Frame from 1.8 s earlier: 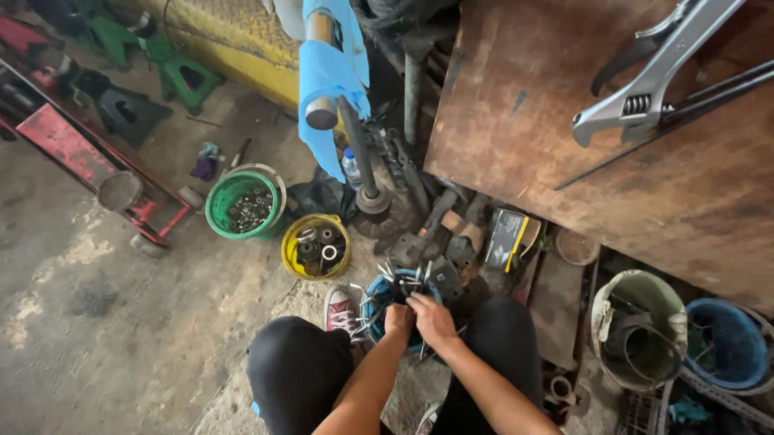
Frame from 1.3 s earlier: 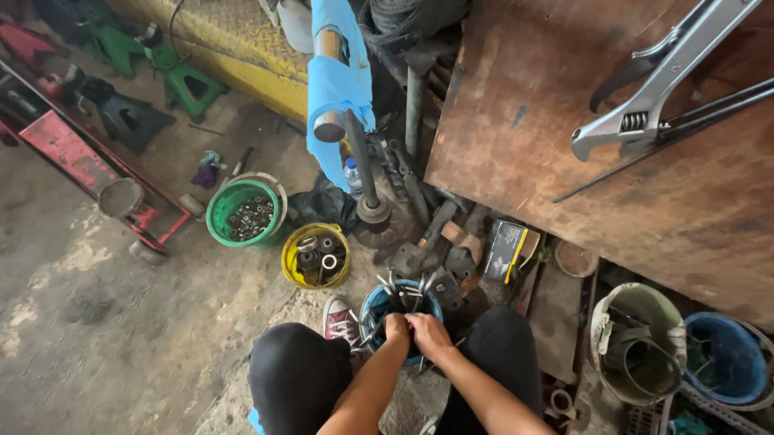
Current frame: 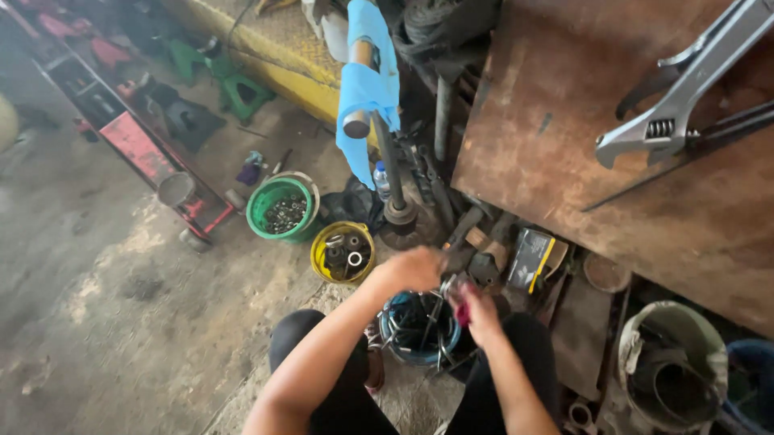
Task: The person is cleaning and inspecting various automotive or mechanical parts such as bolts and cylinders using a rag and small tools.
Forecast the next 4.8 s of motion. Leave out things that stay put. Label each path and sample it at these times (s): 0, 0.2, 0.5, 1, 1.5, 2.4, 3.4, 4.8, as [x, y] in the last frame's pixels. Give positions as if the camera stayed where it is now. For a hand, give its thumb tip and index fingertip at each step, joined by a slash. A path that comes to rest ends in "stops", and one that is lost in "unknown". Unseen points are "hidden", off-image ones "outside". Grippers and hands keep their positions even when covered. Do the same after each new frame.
red rag: [462, 309] [484, 249] [482, 209] [499, 218] [521, 207] hidden [507, 265] [472, 239]
silver L-shaped hex key: hidden [470, 210] [480, 202] [499, 205] [489, 227] [439, 230] [467, 244] [482, 229]
left hand: [437, 259]/[433, 252] [458, 234]/[454, 236] [464, 228]/[469, 244] [458, 224]/[470, 237] [467, 250]/[465, 252] [441, 241]/[442, 221] [429, 237]/[420, 243] [429, 251]/[432, 242]
right hand: [464, 286]/[455, 285] [510, 231]/[483, 225] [490, 196]/[478, 183] [506, 196]/[493, 194] [538, 183]/[526, 180] [439, 243]/[440, 219] [505, 248]/[497, 248] [465, 228]/[458, 229]

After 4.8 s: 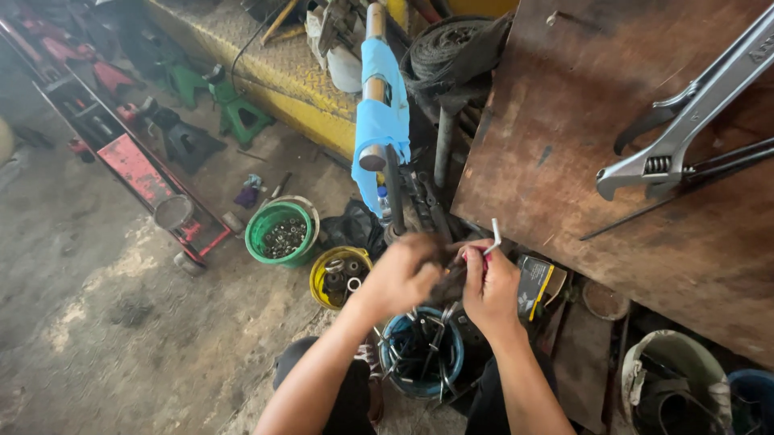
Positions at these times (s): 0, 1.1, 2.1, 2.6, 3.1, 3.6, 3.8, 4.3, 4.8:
left hand: [435, 268]/[438, 260] [436, 272]/[432, 270] [431, 340]/[430, 337] [422, 341]/[422, 341] [435, 361]/[428, 357] [438, 366]/[432, 360] [430, 361]/[426, 355] [418, 362]/[416, 356] [405, 362]/[410, 355]
right hand: [470, 247]/[463, 249] [438, 360]/[435, 360] [434, 374]/[435, 377] [435, 370]/[433, 373] [435, 370]/[439, 371] [439, 366]/[439, 358] [429, 379]/[433, 375] [415, 373]/[419, 363] [418, 343]/[426, 343]

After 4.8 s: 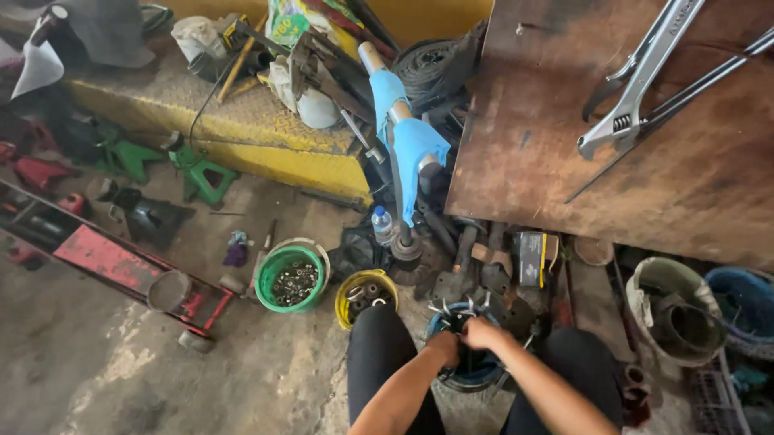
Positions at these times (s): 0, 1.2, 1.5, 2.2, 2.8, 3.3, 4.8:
red rag: hidden [476, 285] [502, 290] [539, 297] [539, 297] hidden hidden
long thin steel hex key: hidden hidden hidden [507, 310] [525, 272] hidden [537, 293]
left hand: [454, 359]/[455, 351] [477, 358]/[473, 344] [481, 350]/[479, 349] [505, 335]/[500, 326] [512, 245]/[502, 264] [495, 266]/[494, 260] [518, 315]/[513, 314]
right hand: [458, 338]/[464, 335] [471, 287]/[471, 286] [494, 300]/[492, 297] [528, 300]/[526, 293] [537, 276]/[519, 276] [528, 293]/[526, 277] [561, 264]/[565, 261]

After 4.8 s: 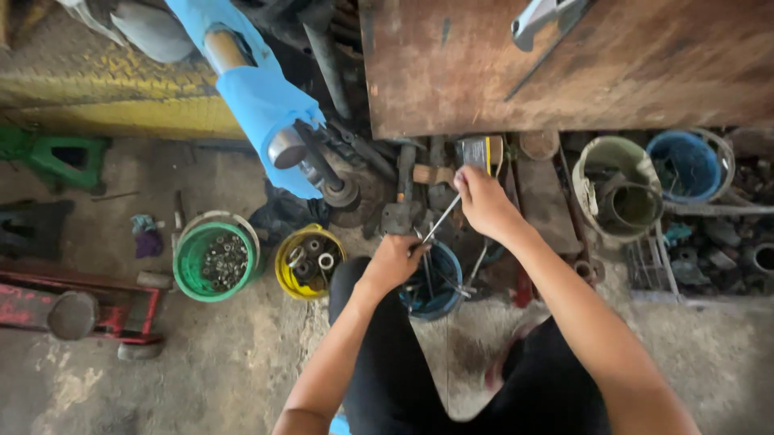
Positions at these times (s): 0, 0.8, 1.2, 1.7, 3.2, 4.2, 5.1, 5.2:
red rag: hidden [422, 283] [343, 248] [304, 273] [296, 238] [225, 224] [256, 237] [255, 228]
large steel bearing ring: hidden hidden hidden hidden [272, 254] [227, 241] [262, 248] [256, 240]
left hand: [427, 246]/[424, 244] [294, 285]/[282, 280] [276, 291]/[254, 283] [228, 316]/[245, 286] [270, 267]/[258, 247] [227, 242]/[233, 240] [263, 255]/[268, 250] [258, 251]/[254, 245]
right hand: [460, 182]/[464, 178] [420, 293]/[430, 282] [342, 276]/[344, 248] [296, 252]/[286, 261] [296, 250]/[285, 228] [242, 231]/[214, 213] [264, 234]/[246, 228] [261, 231]/[243, 223]

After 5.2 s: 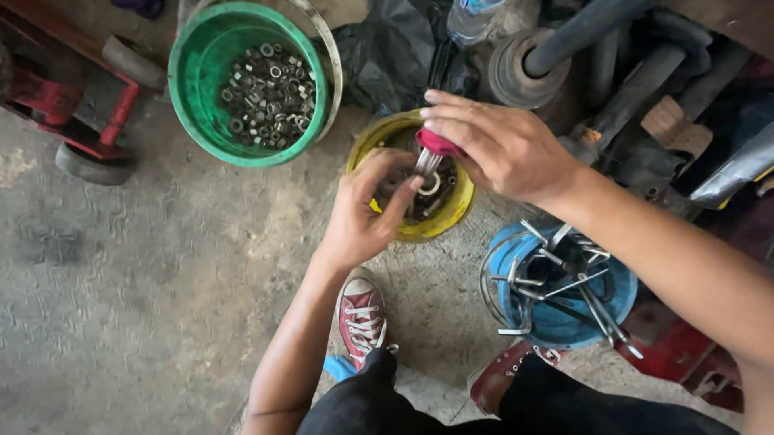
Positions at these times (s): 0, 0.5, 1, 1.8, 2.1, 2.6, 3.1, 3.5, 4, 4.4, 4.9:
red rag: [438, 141] [439, 128] [414, 106] [422, 122] [429, 129] [446, 96] [444, 111] [427, 119] [398, 138] [426, 170] [426, 182]
large steel bearing ring: [427, 162] [423, 137] [394, 121] [410, 114] [422, 114] [433, 127] [423, 119] [413, 134] [416, 142] [419, 148] [412, 142]
left hand: [418, 181]/[413, 164] [417, 176]/[416, 159] [410, 158]/[406, 131] [406, 149]/[411, 136] [419, 152]/[428, 132] [423, 155]/[432, 128] [422, 149]/[427, 119] [384, 125]/[413, 112] [387, 104]/[408, 115] [398, 110]/[415, 133] [386, 121]/[405, 133]
right hand: [441, 148]/[428, 124] [456, 116]/[420, 96] [419, 114]/[404, 76] [440, 134]/[418, 112] [443, 143]/[425, 127] [467, 121]/[449, 91] [453, 140]/[443, 115] [442, 154]/[426, 110] [440, 173]/[404, 146] [450, 196]/[416, 180] [429, 209]/[426, 193]

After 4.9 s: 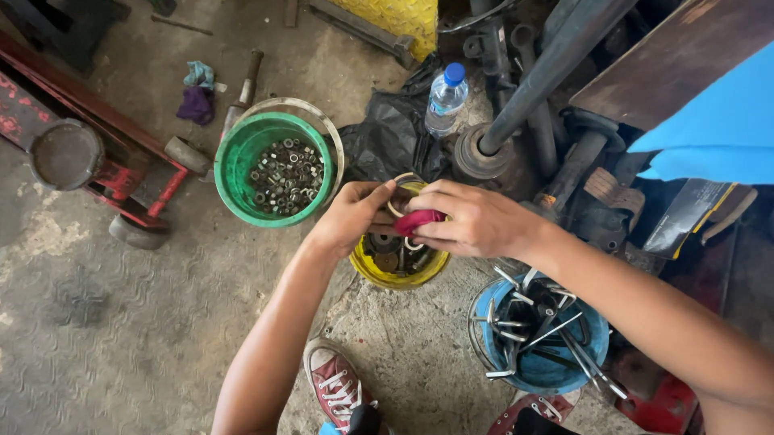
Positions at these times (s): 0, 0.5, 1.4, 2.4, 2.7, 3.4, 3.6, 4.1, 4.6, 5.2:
red rag: [418, 222] [436, 182] [405, 162] [406, 163] [405, 157] [448, 184] [454, 195] [458, 208] [435, 149] [408, 159]
large steel bearing ring: [408, 197] [388, 183] [424, 182] [406, 170] [415, 170] [387, 185] hidden hidden hidden hidden
small shiny steel ring: [414, 240] [414, 240] [414, 240] [414, 240] [414, 240] [414, 240] [414, 240] [414, 232] [423, 180] [426, 187]
left hand: [388, 184]/[403, 195] [373, 158]/[390, 165] [449, 207]/[417, 148] [420, 180]/[373, 139] [441, 185]/[391, 139] [410, 217]/[386, 143] [401, 234]/[396, 184] [412, 228]/[415, 209] [426, 201]/[423, 174] [424, 199]/[428, 179]
right hand: [421, 244]/[418, 230] [438, 191]/[419, 166] [432, 194]/[425, 171] [423, 177]/[424, 159] [422, 175]/[421, 151] [458, 187]/[442, 177] [458, 200]/[446, 189] [460, 212]/[454, 204] [443, 169]/[436, 146] [437, 190]/[419, 160]

